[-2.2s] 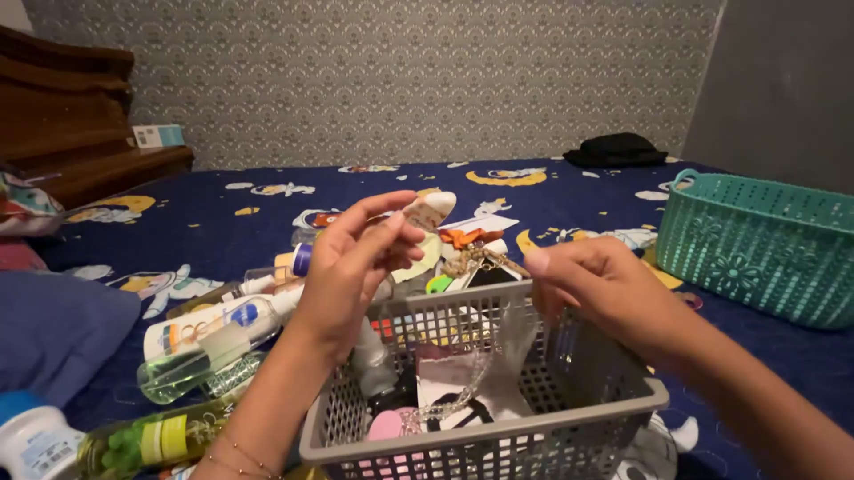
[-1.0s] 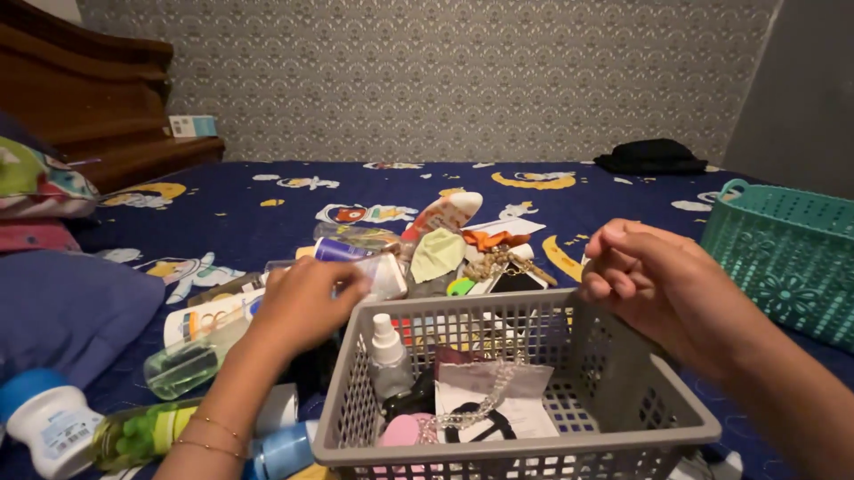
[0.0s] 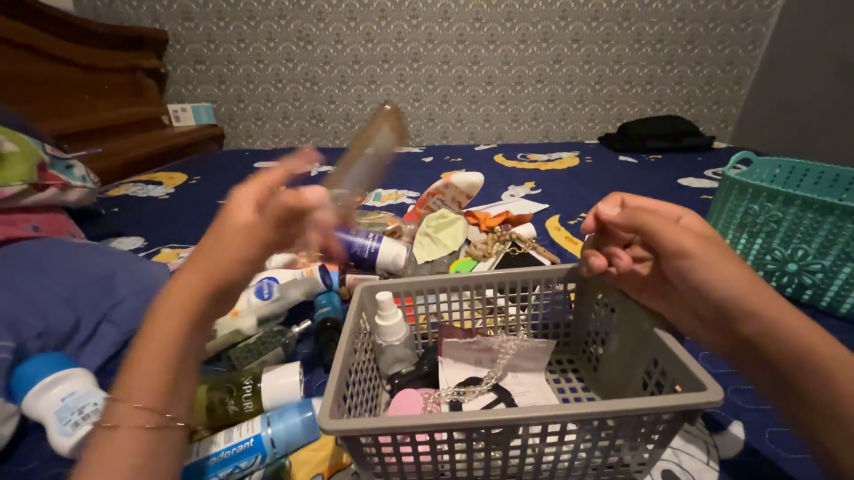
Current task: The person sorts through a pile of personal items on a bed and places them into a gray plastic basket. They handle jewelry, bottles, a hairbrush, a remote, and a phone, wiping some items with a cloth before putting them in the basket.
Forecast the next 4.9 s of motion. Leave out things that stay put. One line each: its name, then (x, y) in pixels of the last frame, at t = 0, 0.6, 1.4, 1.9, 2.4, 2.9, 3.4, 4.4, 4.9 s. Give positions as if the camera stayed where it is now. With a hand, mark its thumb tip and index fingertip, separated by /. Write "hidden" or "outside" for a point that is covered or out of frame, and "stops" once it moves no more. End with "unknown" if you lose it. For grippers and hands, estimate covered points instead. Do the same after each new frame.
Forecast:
clear phone case: (358, 171) (378, 303) (467, 313) (478, 309) (496, 307) (506, 323) (509, 299) (532, 372) (532, 372)
left hand: (319, 191)/(318, 150) (346, 251)/(412, 308) (438, 335)/(453, 221) (404, 294)/(431, 266) (405, 283)/(433, 213) (411, 297)/(444, 236) (359, 245)/(378, 234) (360, 299)/(356, 305) (373, 233)/(386, 220)
right hand: (598, 214)/(589, 235) (594, 214)/(585, 234) (533, 320)/(541, 305) (564, 313)/(573, 305) (583, 313)/(556, 273) (589, 276)/(593, 292) (571, 277)/(567, 298) (615, 316)/(599, 301) (626, 329)/(600, 303)

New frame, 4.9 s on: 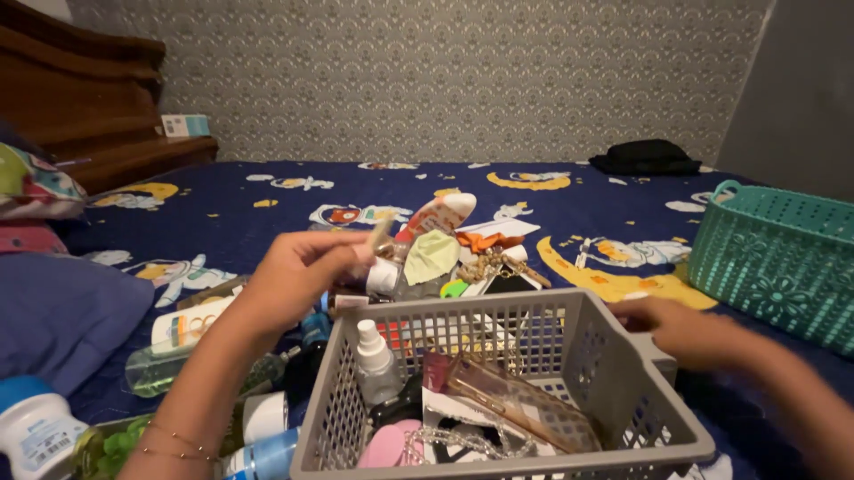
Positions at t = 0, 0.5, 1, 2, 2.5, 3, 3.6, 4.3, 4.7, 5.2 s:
cream flat comb: (378, 241) (466, 342) (396, 271) hidden hidden hidden hidden hidden hidden hidden
white rounded earbud case: (636, 296) (636, 296) (638, 281) (641, 248) (510, 273) (494, 310) (493, 305) (626, 288) hidden hidden
small white bottle with blue label: (514, 253) (514, 253) (514, 253) (514, 253) (514, 253) (514, 253) (514, 253) (514, 253) (514, 253) (545, 252)
left hand: (365, 256)/(379, 242) (446, 367)/(471, 329) (390, 288)/(404, 257) (394, 249)/(390, 238) (500, 312)/(486, 324) (503, 335)/(448, 355) (498, 332)/(435, 348) (346, 240)/(347, 275) (324, 247)/(334, 267) (366, 251)/(364, 276)
right hand: (618, 355)/(591, 327) (622, 353)/(594, 349) (621, 327)/(616, 335) (662, 238)/(639, 255) (530, 258)/(527, 281) (511, 296)/(517, 311) (499, 295)/(490, 311) (629, 262)/(635, 237) (509, 241)/(498, 214) (543, 263)/(543, 255)

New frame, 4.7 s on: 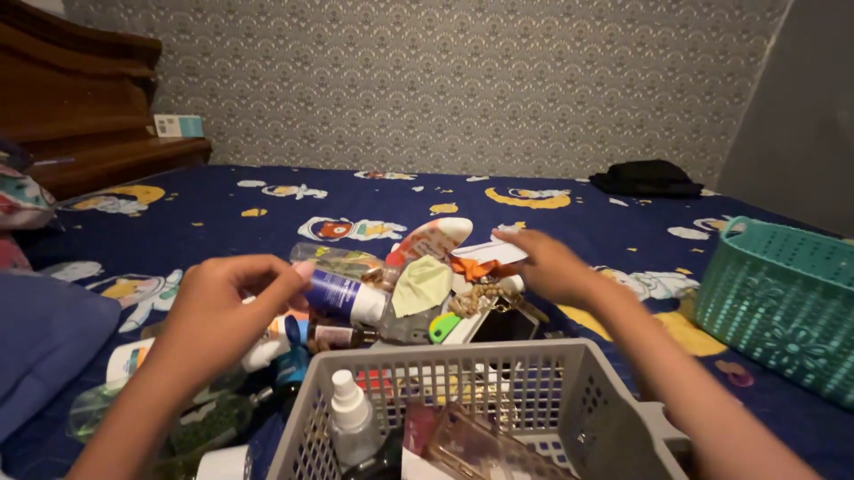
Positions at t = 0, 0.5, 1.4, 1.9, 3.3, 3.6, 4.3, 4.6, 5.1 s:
small white bottle with blue label: (511, 283) (542, 283) (504, 359) (483, 398) (476, 382) (474, 377) (463, 376) (418, 395) (418, 395)
white Nivea lotion bottle: (140, 360) (140, 360) (140, 360) (140, 360) (140, 360) (140, 360) (140, 360) (140, 360) (190, 364)
left hand: (299, 277)/(310, 299) (344, 286)/(342, 311) (417, 346)/(408, 350) (416, 343)/(393, 341) (447, 412)/(442, 374) (440, 402)/(443, 366) (447, 415)/(440, 360) (444, 360)/(416, 307) (300, 334)/(288, 309)
right hand: (504, 268)/(493, 237) (539, 292)/(539, 283) (502, 377)/(486, 325) (505, 409)/(483, 382) (484, 392)/(508, 383) (485, 393)/(506, 374) (483, 383)/(486, 364) (541, 283)/(530, 304) (605, 250)/(584, 248)

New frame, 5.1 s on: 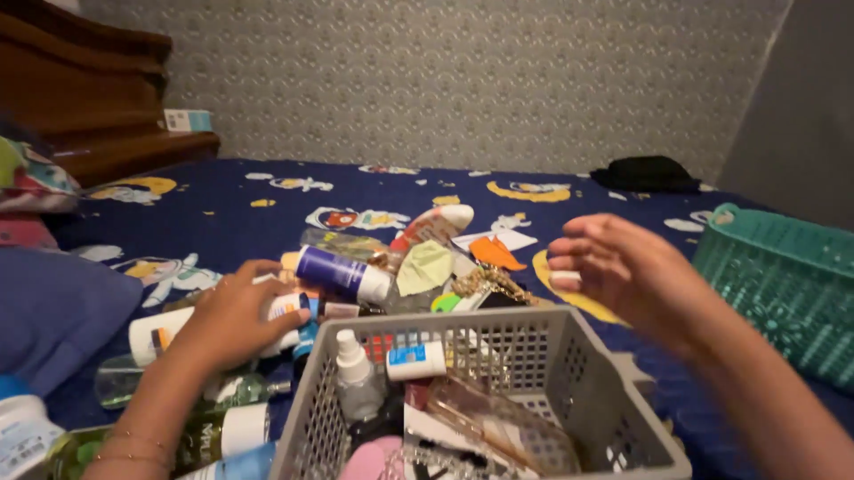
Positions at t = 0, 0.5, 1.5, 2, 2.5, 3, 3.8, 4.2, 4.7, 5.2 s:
white Nivea lotion bottle: (207, 332) (193, 322) (182, 343) stops
wooden bead necklace: (486, 283) (486, 283) (538, 272) (477, 351) (472, 397) (465, 398) (475, 419) stops
gold chain: (495, 279) (495, 279) (552, 273) (505, 323) (501, 350) (504, 361) (483, 360) (494, 341) (485, 345) (491, 362)
left hand: (306, 313)/(294, 290) (293, 313)/(283, 294) (309, 276)/(301, 265) (487, 342)/(491, 320) (498, 360)/(473, 346) (484, 337)/(474, 342) (424, 287)/(407, 301) (479, 326)/(473, 332) (469, 332)/(470, 330) (418, 292)/(399, 306)
right hand: (589, 231)/(570, 230) (519, 297)/(520, 280) (562, 272)/(564, 257) (518, 302)/(490, 301) (501, 324)/(489, 317) (507, 317)/(488, 307) (519, 315)/(496, 333) (514, 328)/(504, 297) (497, 369)/(484, 334) (517, 377)/(508, 332)

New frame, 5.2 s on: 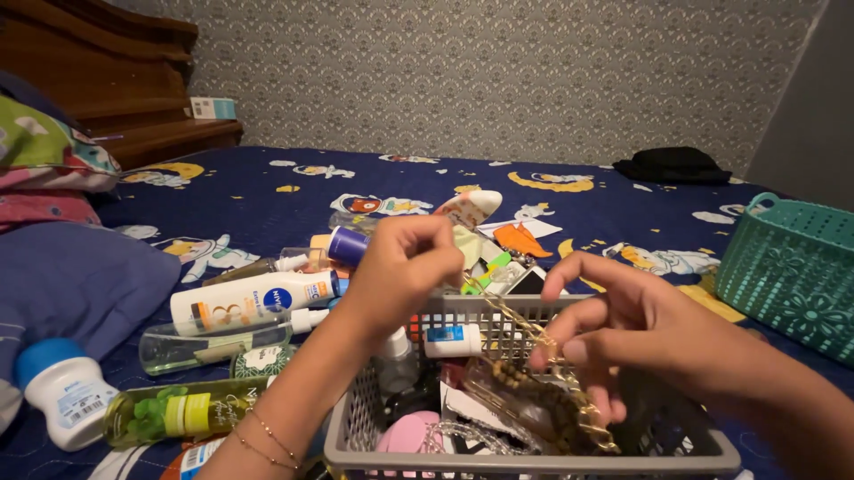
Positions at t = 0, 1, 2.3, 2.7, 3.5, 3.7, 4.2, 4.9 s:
gold chain: (536, 336) (534, 312) (538, 360) (516, 347) (532, 328) (536, 335) (557, 368) (578, 387)
left hand: (461, 268)/(443, 280) (479, 234)/(473, 239) (522, 340)/(524, 332) (515, 330)/(510, 311) (502, 278)/(495, 264) (508, 289)/(500, 279) (511, 288)/(525, 278) (414, 209)/(423, 236)
right hand: (561, 352)/(550, 310) (530, 355)/(545, 362) (540, 309)/(524, 323) (537, 315)/(537, 313) (550, 288)/(535, 294) (554, 284)/(530, 287) (538, 306)/(516, 299) (557, 312)/(554, 329)

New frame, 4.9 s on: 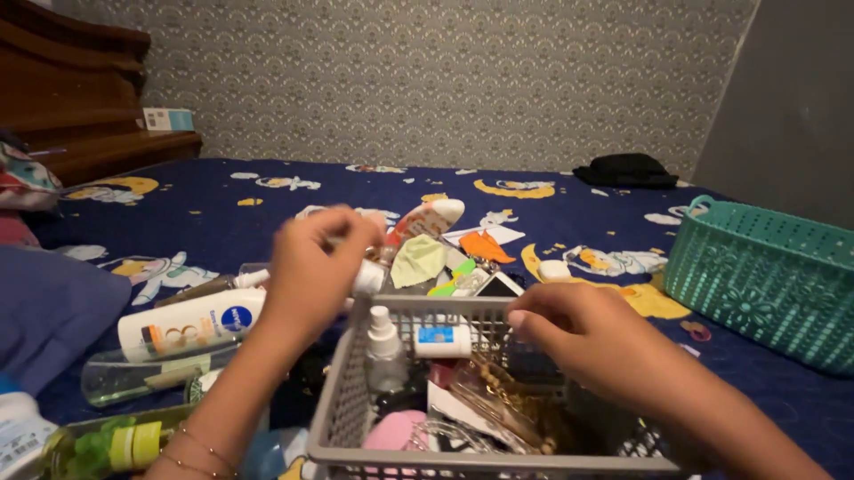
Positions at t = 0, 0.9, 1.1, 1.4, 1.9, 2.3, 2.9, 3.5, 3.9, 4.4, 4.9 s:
silver pendant with chain: hidden hidden hidden (559, 269) (516, 316) (518, 317) (511, 323) (509, 316) (503, 310) (505, 314) (507, 315)
left hand: (373, 222)/(383, 249) (388, 274)/(394, 293) (392, 273)/(395, 283) (498, 297)/(496, 280) (507, 313)/(514, 332) (507, 349)/(520, 293) (503, 354)/(518, 262) (500, 331)/(515, 288) (497, 320)/(507, 279) (500, 330)/(509, 289) (506, 340)/(509, 317)
right hand: (515, 317)/(513, 334) (547, 317)/(530, 294) (566, 312)/(554, 293) (573, 273)/(575, 267) (518, 322)/(522, 306) (541, 332)/(522, 302) (536, 310)/(528, 278) (539, 329)/(515, 309) (523, 333)/(512, 320) (509, 333)/(516, 334) (512, 326)/(524, 342)

